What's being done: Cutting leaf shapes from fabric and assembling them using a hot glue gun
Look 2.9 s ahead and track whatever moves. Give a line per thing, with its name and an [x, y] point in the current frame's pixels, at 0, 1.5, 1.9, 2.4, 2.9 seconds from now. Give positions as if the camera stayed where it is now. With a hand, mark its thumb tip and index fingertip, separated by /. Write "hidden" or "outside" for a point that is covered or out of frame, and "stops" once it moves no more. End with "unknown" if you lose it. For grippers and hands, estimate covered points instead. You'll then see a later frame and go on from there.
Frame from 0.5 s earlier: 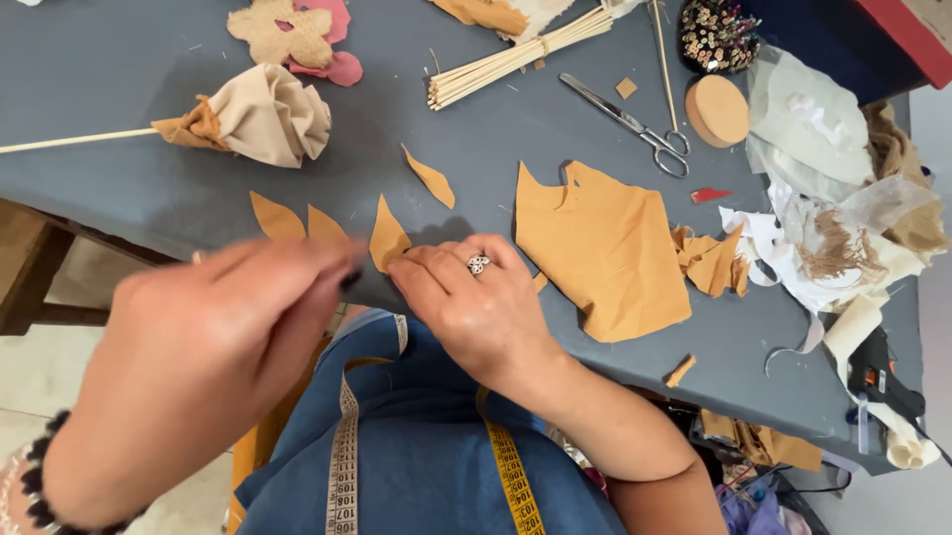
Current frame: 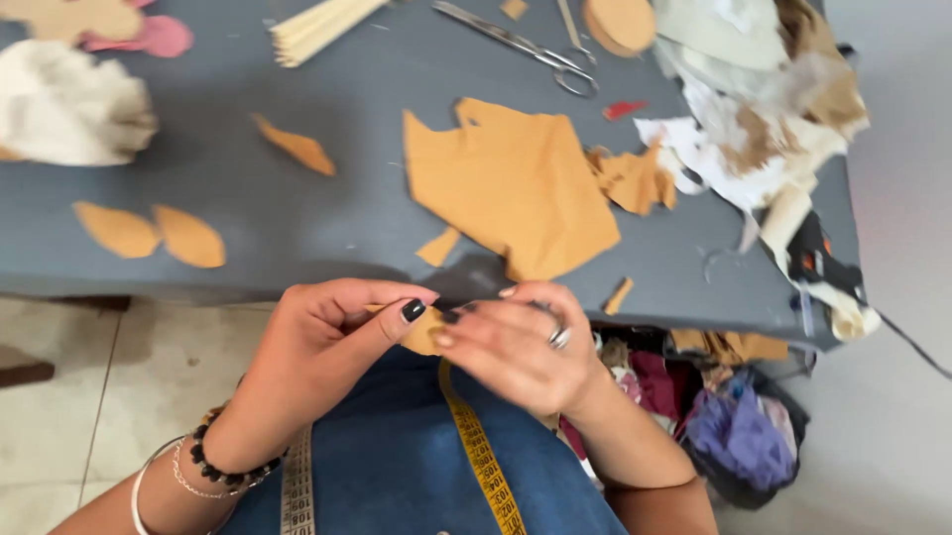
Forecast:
tan fabric leaf: [421, 330] [754, 281] [811, 258] [872, 293] [864, 285]
black hot glue gun: [820, 263] [949, 262] outside [936, 369] [947, 372]
cream fabric strip: [779, 241] [824, 253] [840, 270] [910, 295] [910, 295]
left hand: [412, 310]/[434, 294] [759, 260]/[754, 262] [812, 247]/[811, 246] [883, 271]/[885, 273] [872, 262]/[882, 269]
right hand: [463, 349]/[449, 343] [922, 301]/outside outside [868, 373]/[872, 357] [884, 379]/[865, 373]

